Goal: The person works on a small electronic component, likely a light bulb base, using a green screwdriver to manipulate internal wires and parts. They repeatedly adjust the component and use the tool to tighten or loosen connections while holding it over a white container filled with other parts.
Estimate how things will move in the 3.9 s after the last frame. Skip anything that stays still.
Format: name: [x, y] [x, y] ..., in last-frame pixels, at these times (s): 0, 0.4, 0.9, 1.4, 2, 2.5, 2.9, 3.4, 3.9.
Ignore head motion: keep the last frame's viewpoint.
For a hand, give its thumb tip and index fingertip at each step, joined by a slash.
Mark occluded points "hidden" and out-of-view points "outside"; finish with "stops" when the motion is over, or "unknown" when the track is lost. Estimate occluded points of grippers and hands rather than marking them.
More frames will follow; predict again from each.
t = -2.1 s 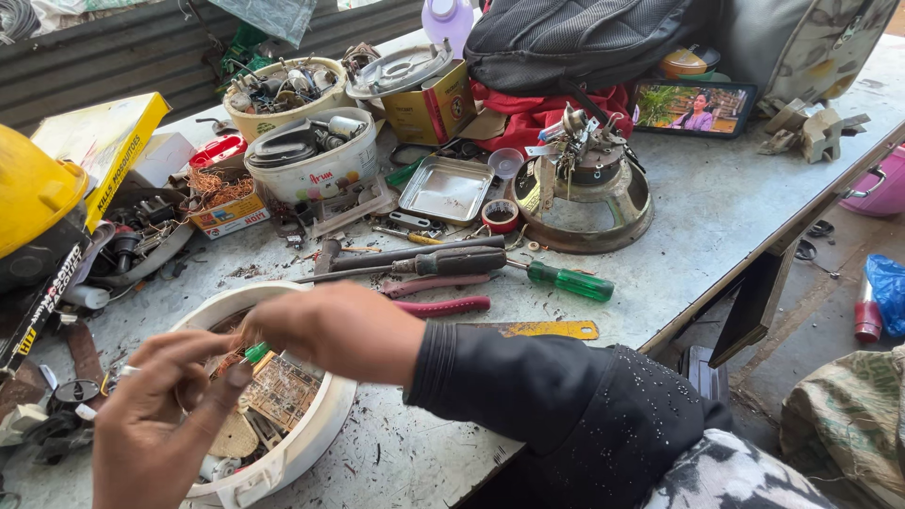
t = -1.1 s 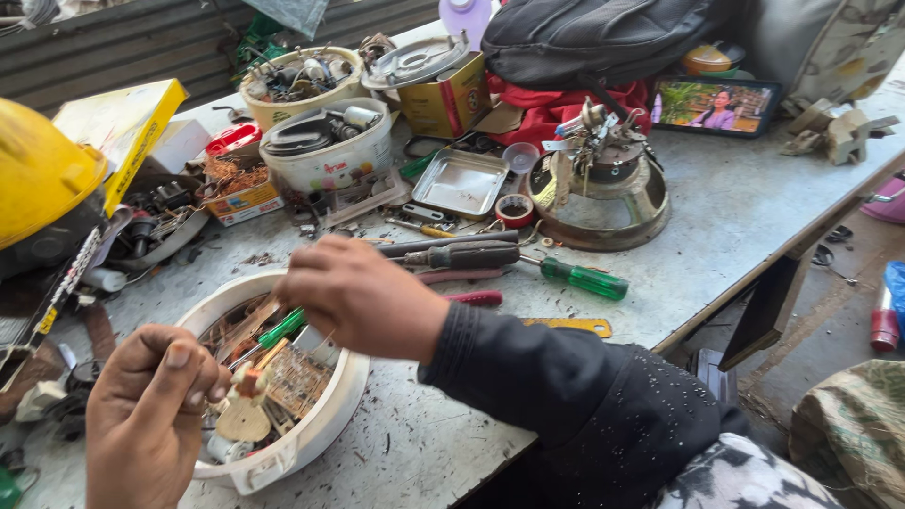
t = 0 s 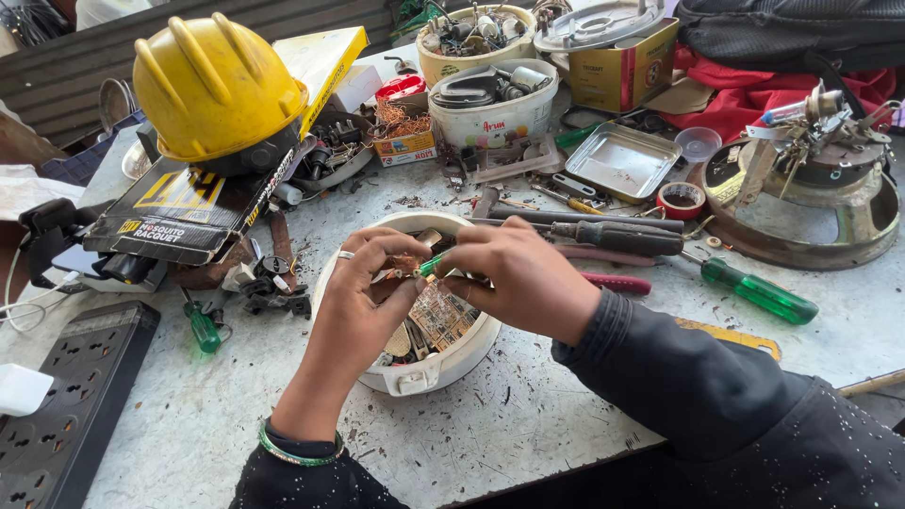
small cream plastic coil bobbin: [421, 279] [412, 261] [415, 257] [419, 272] [421, 263] [430, 268] [426, 267] [407, 254] [389, 255]
tangle of thin copper wire: hidden [468, 220] [481, 201] [492, 191] [480, 219] [470, 239] [462, 251] [466, 246] [474, 239]
left hand: [426, 281]/[423, 249] [419, 284]/[418, 240] [406, 273]/[408, 244] [422, 293]/[426, 238] [435, 282]/[424, 226] [444, 292]/[437, 233] [442, 287]/[426, 242] [391, 254]/[393, 242] [363, 242]/[373, 245]
right hand: [444, 290]/[434, 264] [464, 229]/[445, 233] [475, 211]/[462, 221] [491, 200]/[475, 202] [443, 279]/[436, 229] [453, 254]/[442, 249] [457, 274]/[442, 268] [458, 270]/[446, 268] [453, 255]/[445, 251]

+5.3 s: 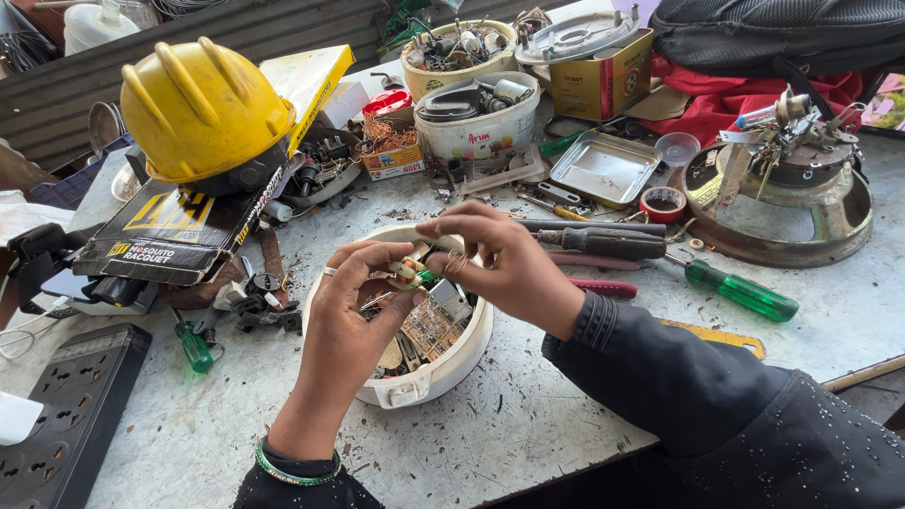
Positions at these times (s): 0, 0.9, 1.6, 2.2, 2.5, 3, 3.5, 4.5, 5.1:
tangle of thin copper wire: [455, 263] [451, 266] [463, 244] [455, 258] [466, 239] [480, 219] [464, 238] [480, 221] [477, 224]
left hand: [423, 296]/[410, 249] [428, 298]/[412, 251] [403, 277]/[397, 243] [421, 292]/[407, 256] [419, 291]/[409, 257] [420, 291]/[409, 256] [415, 289]/[398, 249] [426, 299]/[415, 268] [383, 282]/[397, 248]
right hand: [433, 270]/[420, 232] [439, 276]/[435, 262] [453, 264]/[451, 254] [434, 283]/[427, 269] [442, 257]/[436, 257] [463, 223]/[452, 226] [447, 249]/[440, 254] [463, 223]/[451, 233] [458, 232]/[454, 234]

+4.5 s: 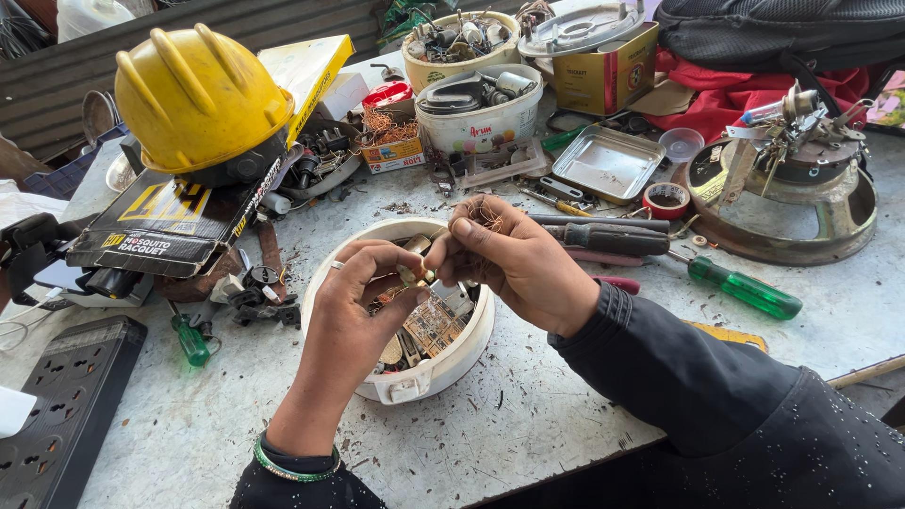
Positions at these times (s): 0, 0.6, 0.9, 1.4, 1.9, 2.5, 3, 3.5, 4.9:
small cream plastic coil bobbin: [419, 277] [401, 269] [505, 274] [436, 305] [368, 335] [352, 333] [406, 295] [403, 299] [449, 305]
tangle of thin copper wire: [482, 216] [478, 219] [504, 190] [495, 198] [487, 205] [425, 299] [484, 216] [459, 247] [502, 197]
left hand: [427, 294]/[415, 263] [383, 277]/[398, 242] [391, 281]/[398, 246] [401, 300]/[405, 271] [353, 266]/[372, 268] [358, 274]/[366, 275] [407, 309]/[408, 289] [415, 310]/[413, 283] [407, 310]/[406, 305]
right hand: [465, 218]/[453, 228] [460, 227]/[455, 229] [483, 199]/[477, 204] [439, 260]/[428, 229] [462, 208]/[449, 212] [427, 318]/[416, 294] [454, 206]/[432, 217] [436, 264]/[440, 235] [491, 193]/[492, 177]

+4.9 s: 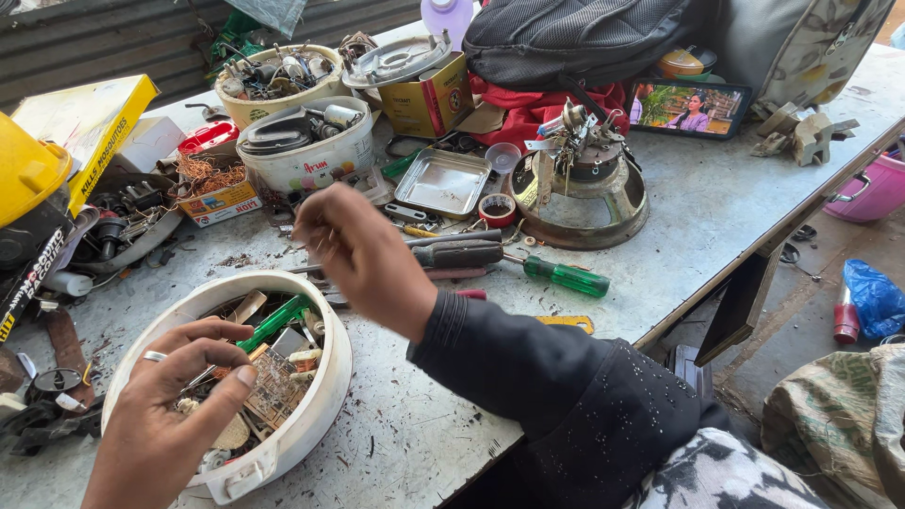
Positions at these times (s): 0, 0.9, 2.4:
tangle of thin copper wire: [324, 242] [266, 336] hidden
left hand: [244, 377]/[245, 371] [178, 341]/[198, 318] [12, 330]/[39, 260]
right hand: [313, 239]/[310, 224] [242, 347]/[221, 328] [58, 399]/[33, 305]

